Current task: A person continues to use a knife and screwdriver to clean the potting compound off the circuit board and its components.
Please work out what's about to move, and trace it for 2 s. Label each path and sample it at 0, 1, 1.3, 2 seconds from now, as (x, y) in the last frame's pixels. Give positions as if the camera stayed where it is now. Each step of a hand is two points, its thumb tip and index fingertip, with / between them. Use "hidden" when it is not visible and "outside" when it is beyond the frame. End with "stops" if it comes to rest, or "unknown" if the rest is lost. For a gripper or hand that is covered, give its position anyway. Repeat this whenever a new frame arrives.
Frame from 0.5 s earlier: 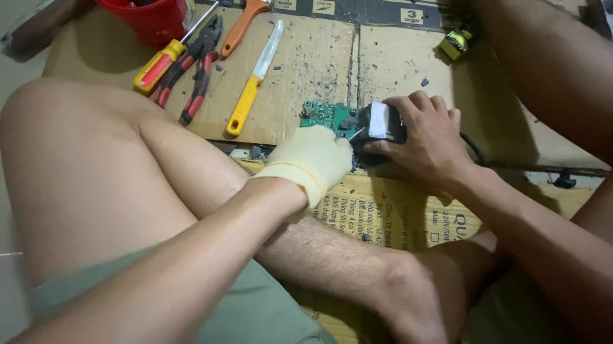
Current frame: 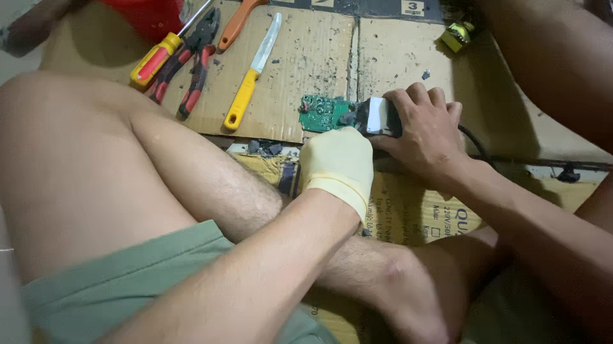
left hand: (347, 150)/(347, 154) (323, 150)/(336, 142) (326, 141)/(342, 114) (330, 147)/(342, 124)
right hand: (372, 145)/(387, 98) (360, 139)/(387, 98) (367, 140)/(386, 100) (366, 142)/(385, 99)

